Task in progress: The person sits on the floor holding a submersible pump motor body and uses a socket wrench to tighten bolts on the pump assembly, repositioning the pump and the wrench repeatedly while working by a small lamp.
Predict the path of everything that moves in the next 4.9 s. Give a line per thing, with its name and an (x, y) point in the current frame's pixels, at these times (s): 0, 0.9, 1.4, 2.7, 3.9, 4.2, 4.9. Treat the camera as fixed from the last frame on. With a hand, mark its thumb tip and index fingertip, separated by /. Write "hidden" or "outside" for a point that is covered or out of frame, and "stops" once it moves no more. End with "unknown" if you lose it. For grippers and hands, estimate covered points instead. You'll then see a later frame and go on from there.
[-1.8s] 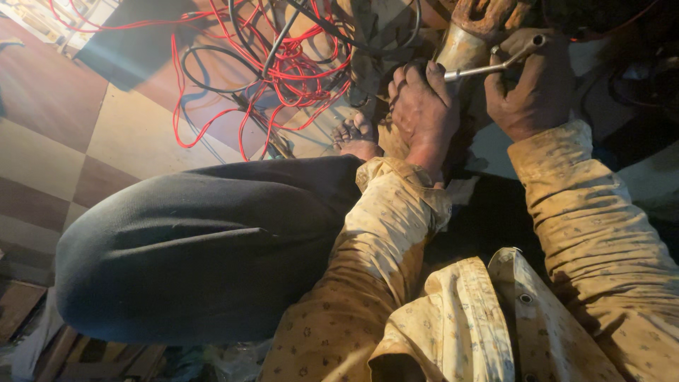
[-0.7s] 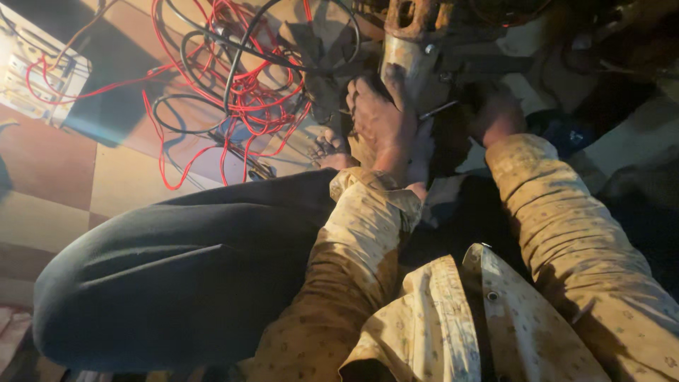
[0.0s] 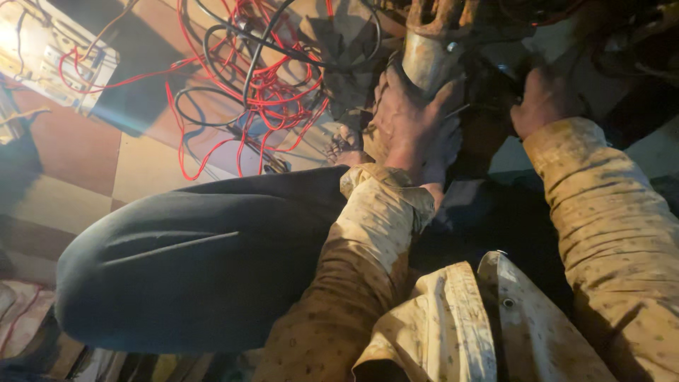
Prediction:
flat dark metal bar: (509, 72) (506, 19) (497, 34) (479, 65) (486, 76) (492, 73) (458, 57)
left hand: (455, 85)/(395, 57) (453, 65)/(395, 42) (447, 66)/(399, 46) (446, 79)/(406, 69) (448, 80)/(405, 68) stops
right hand: (513, 105)/(532, 71) (482, 64)/(486, 42) (481, 60)/(468, 56) (469, 79)/(484, 62) (481, 88)/(486, 73) (473, 77)/(485, 62) (472, 83)/(476, 64)

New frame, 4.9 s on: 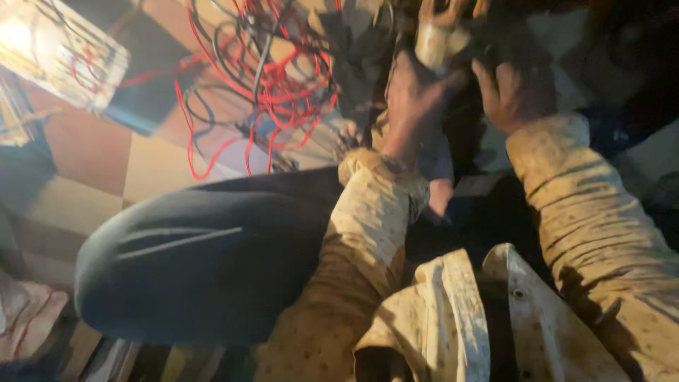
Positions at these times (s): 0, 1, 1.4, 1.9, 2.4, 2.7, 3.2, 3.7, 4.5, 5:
Y-shaped socket wrench: hidden (488, 96) (515, 71) (486, 66) (492, 65) (487, 62) (482, 53) (482, 58) (480, 56) (483, 52)
flat dark metal bar: (472, 49) (540, 45) stops
left hand: (460, 75)/(414, 58) (468, 74)/(417, 60) (467, 68)/(404, 36) (468, 65)/(412, 37) (471, 64)/(412, 33) (469, 62)/(415, 28) (461, 93)/(445, 67) (455, 35)/(508, 19) (449, 38)/(498, 21) (443, 33)/(490, 20)
right hand: (486, 75)/(491, 56) (486, 96)/(484, 77) (504, 65)/(508, 62) (494, 74)/(500, 51) (484, 46)/(498, 32) (476, 47)/(498, 35) (477, 40)/(500, 39) (473, 41)/(494, 36) (474, 31)/(495, 33) (475, 26)/(495, 29)

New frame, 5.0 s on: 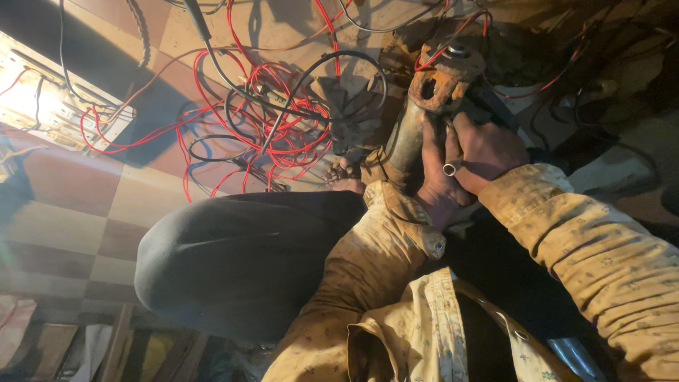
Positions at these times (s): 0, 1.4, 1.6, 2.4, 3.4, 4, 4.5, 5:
Y-shaped socket wrench: (452, 146) (465, 131) (468, 129) (460, 150) (453, 153) (451, 156) (444, 157) (444, 128)
left hand: (422, 120)/(458, 111) (416, 105)/(461, 97) (411, 131)/(473, 125) (399, 131)/(464, 116) (407, 100)/(453, 79) (407, 100)/(442, 75) (403, 91)/(435, 58) (387, 110)/(426, 112)
right hand: (448, 135)/(461, 136) (449, 128)/(453, 121) (447, 127)/(456, 134) (454, 140)/(463, 130) (458, 144)/(465, 137) (455, 153)/(465, 136) (444, 185)/(455, 156) (446, 142)/(455, 127)

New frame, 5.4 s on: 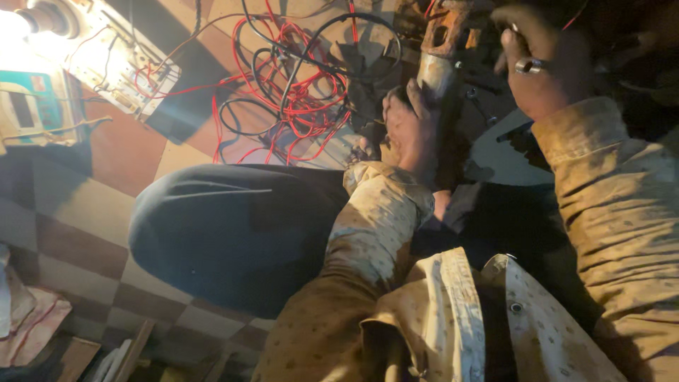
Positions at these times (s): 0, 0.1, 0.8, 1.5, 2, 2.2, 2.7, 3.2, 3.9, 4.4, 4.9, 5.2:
Y-shaped socket wrench: (522, 55) (522, 60) (494, 67) (489, 68) (496, 64) (499, 65) (508, 61) (491, 72) (489, 82) (485, 83) (492, 81) (492, 89)
right hand: (497, 50)/(494, 39) (490, 46)/(483, 46) (460, 55)/(461, 30) (452, 59)/(459, 37) (469, 48)/(462, 25) (471, 51)/(466, 31) (478, 56)/(471, 44) (467, 79)/(475, 66) (472, 79)/(477, 72) (468, 78)/(473, 73) (473, 77)/(474, 71) (471, 78)/(469, 78)

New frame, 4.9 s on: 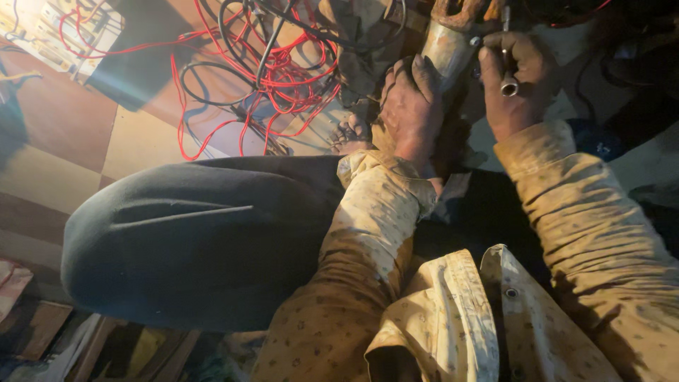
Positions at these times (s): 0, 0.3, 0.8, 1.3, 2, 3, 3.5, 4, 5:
rusty cylindrical pump motor body: (447, 50) (445, 51) (446, 50) (445, 49) (450, 49) (448, 47) (441, 40) (445, 34) (447, 30)
Y-shaped socket wrench: (508, 62) (506, 70) (502, 64) (500, 69) (507, 82) (484, 61) (480, 66) stops
left hand: (417, 60)/(414, 59) (417, 60)/(413, 60) (417, 60)/(415, 58) (420, 61)/(416, 61) (423, 60)/(413, 58) (462, 72)/(470, 71) (437, 19)/outside (499, 8)/outside (520, 7)/outside
right hand: (486, 54)/(489, 46) (483, 54)/(481, 53) (478, 53)/(485, 50) (487, 57)/(496, 50) (500, 73)/(515, 75) (480, 68)/(501, 32) (479, 77)/(501, 47) (477, 76)/(496, 40) (468, 76)/(493, 37)

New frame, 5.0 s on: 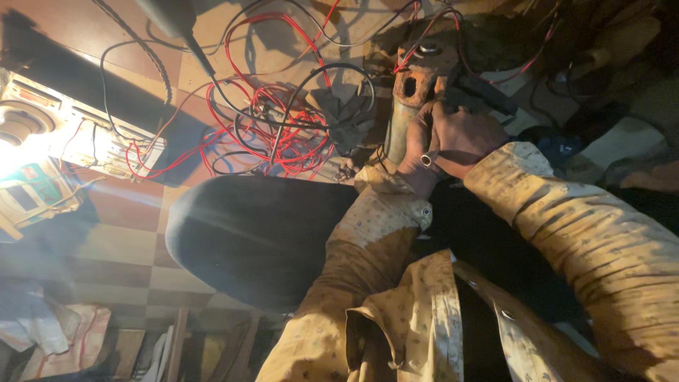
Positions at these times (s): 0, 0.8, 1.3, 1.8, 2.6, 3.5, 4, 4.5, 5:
Y-shaped socket wrench: (433, 143) (437, 130) (441, 122) (447, 106) (448, 129) (445, 134) (486, 107) (469, 107) (437, 113)
left hand: (456, 96)/(458, 91) (441, 80)/(455, 74) (420, 79)/(451, 77) (387, 132)/(376, 128) (393, 130)/(387, 122) (394, 128)/(387, 121) (395, 130)/(389, 123) (395, 133)/(391, 126) (383, 129)/(385, 130)
right hand: (427, 151)/(441, 120) (437, 143)/(443, 122) (432, 132)/(432, 102) (437, 107)/(451, 102) (437, 130)/(440, 125) (437, 132)/(439, 129) (467, 103)/(469, 101) (460, 104)/(472, 92) (428, 118)/(432, 105)

